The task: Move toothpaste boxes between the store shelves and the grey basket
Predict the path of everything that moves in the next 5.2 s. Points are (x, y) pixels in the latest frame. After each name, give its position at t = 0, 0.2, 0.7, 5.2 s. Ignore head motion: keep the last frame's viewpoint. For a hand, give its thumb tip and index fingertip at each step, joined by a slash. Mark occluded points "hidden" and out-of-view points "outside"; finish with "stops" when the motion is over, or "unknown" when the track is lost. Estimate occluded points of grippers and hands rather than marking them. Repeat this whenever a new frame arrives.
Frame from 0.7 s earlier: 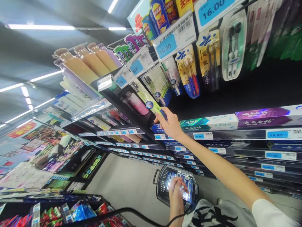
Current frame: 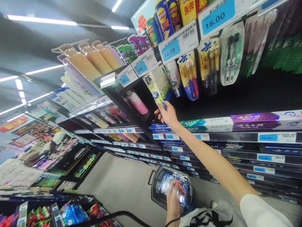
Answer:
left hand: (178, 182)/(180, 183) (179, 184)/(181, 185) (179, 183)/(182, 184) outside
right hand: (157, 101)/(158, 105) (156, 109)/(159, 112) (171, 173)/(170, 174) outside

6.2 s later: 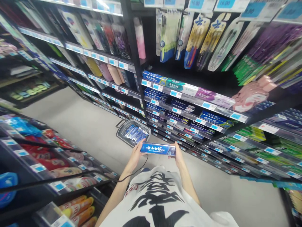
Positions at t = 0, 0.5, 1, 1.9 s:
blue toothpaste box with dark end: (158, 149) (157, 150) (153, 148) (166, 145)
left hand: (142, 142)/(145, 139) (142, 142)/(144, 141) (137, 144)/(139, 140) (154, 138)/(154, 137)
right hand: (175, 141)/(169, 146) (172, 142)/(167, 147) (168, 149)/(166, 145) (179, 143)/(175, 144)

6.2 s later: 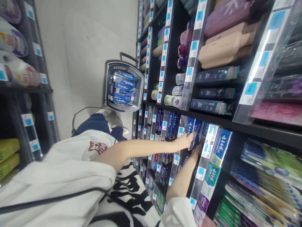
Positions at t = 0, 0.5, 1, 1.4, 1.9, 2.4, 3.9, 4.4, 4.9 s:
left hand: (186, 140)/(192, 138) (186, 140)/(192, 138) (188, 141)/(194, 138) (184, 140)/(192, 138) (85, 135)/(82, 130) (64, 129)/(66, 128) (105, 127)/(100, 123) (96, 129)/(94, 124) (97, 128)/(95, 125)

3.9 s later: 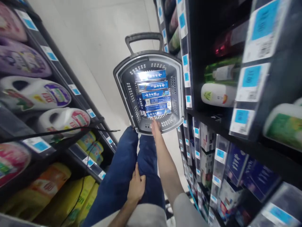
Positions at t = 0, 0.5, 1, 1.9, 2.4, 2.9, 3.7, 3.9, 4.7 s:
blue toothpaste box with silver end: (158, 113) (158, 113) (154, 124) outside hidden hidden hidden hidden hidden
left hand: (141, 174)/(136, 163) (132, 177)/(130, 164) (133, 176)/(132, 165) unknown
right hand: (152, 118)/(154, 119) (150, 111)/(153, 112) (153, 124)/(153, 125) unknown

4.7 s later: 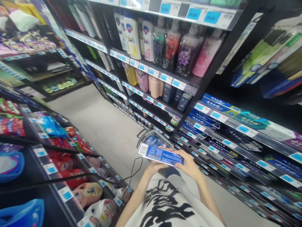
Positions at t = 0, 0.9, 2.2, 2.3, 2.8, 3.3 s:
blue toothpaste box with silver end: (160, 155) (177, 151) (184, 160) (184, 160) (181, 162) (178, 163)
left hand: (168, 164)/(167, 151) (155, 146)/(163, 145) (186, 183)/(193, 177) (186, 183)/(193, 178) (172, 167)/(173, 166) (173, 163)/(172, 156)
right hand: (174, 166)/(174, 154) (190, 147)/(189, 147) unknown

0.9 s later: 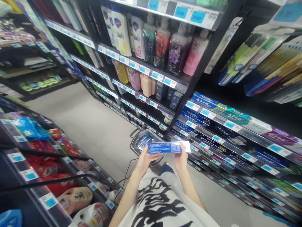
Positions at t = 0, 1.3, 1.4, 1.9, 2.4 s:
blue toothpaste box with silver end: (169, 148) (175, 156) (176, 156) (172, 158) (170, 159)
left hand: (147, 144)/(155, 143) (177, 177)/(184, 172) (177, 178)/(184, 173) (164, 164)/(165, 162) (165, 160)/(164, 153)

